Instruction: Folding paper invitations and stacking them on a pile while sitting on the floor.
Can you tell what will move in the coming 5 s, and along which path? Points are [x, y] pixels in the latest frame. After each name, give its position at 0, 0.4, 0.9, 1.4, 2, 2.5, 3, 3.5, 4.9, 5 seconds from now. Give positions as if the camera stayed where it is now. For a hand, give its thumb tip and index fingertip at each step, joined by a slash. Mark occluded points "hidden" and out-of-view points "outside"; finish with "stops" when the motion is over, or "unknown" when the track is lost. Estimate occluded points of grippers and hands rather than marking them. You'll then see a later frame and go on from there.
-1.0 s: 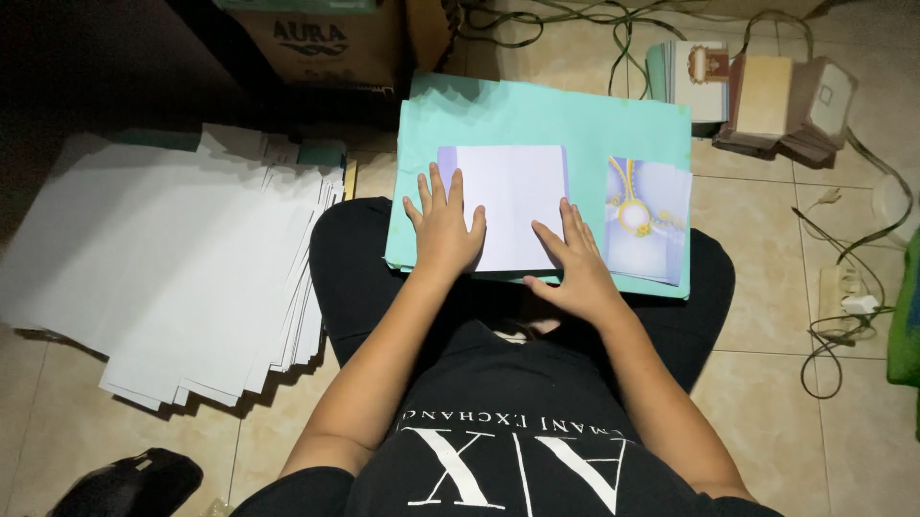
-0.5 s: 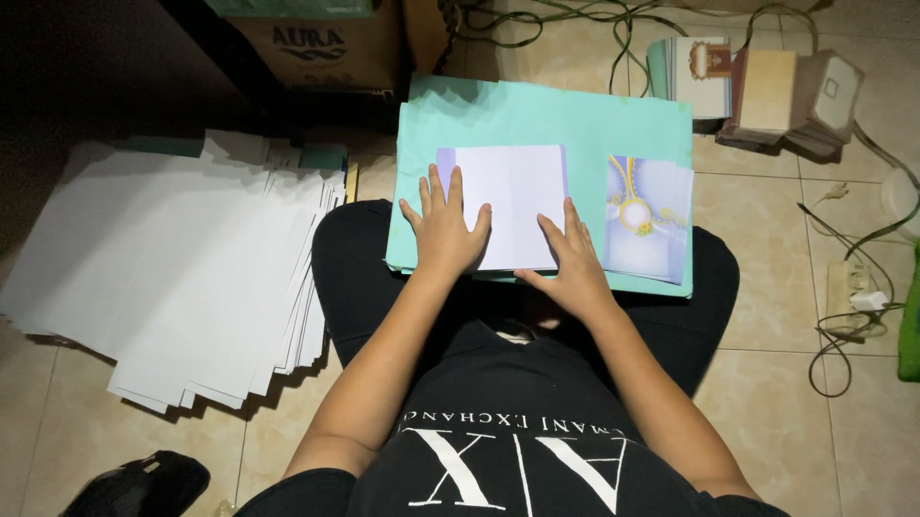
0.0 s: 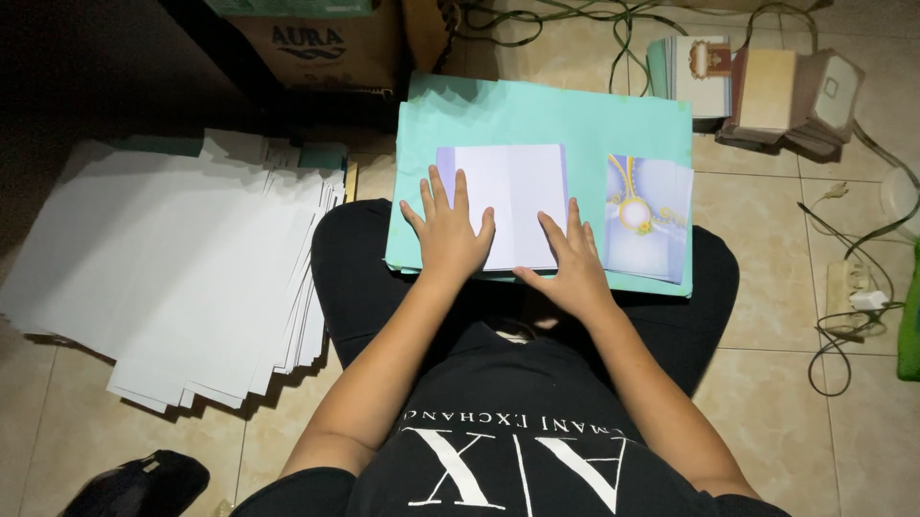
left hand: [490, 210]/[460, 175] [494, 212]/[466, 174] [493, 212]/[467, 174] [491, 210]/[466, 174] [489, 208]/[462, 172] [518, 192]/[511, 156] [499, 199]/[495, 164] [492, 200]/[491, 165] [509, 212]/[496, 172] [520, 234]/[517, 193]
right hand: [512, 270]/[540, 215] [516, 214]/[509, 176] [514, 234]/[506, 195] [505, 245]/[503, 202] [533, 200]/[528, 167] [536, 204]/[524, 171] [506, 242]/[511, 201] [508, 241]/[505, 201] [530, 204]/[540, 170] [530, 205]/[540, 170]

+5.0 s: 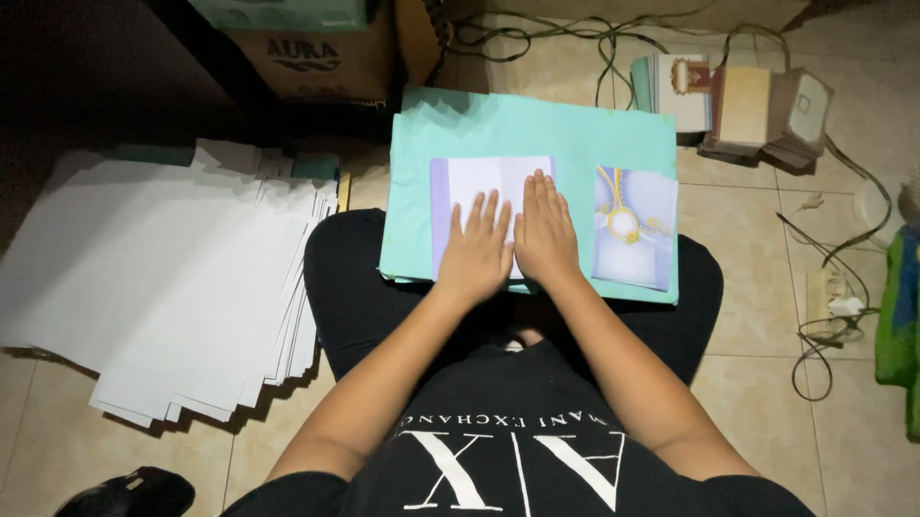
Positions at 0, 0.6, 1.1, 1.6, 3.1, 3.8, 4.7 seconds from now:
left hand: [511, 245]/[508, 205] [511, 222]/[506, 186] [481, 217]/[479, 180] [480, 218]/[480, 181] [515, 242]/[512, 203] [510, 233]/[509, 196] [485, 220]/[471, 181]
right hand: [520, 216]/[529, 183] [520, 217]/[529, 181] [503, 238]/[503, 197] [501, 249]/[497, 208] [522, 222]/[529, 187] [521, 218]/[528, 182] [502, 227]/[500, 186]

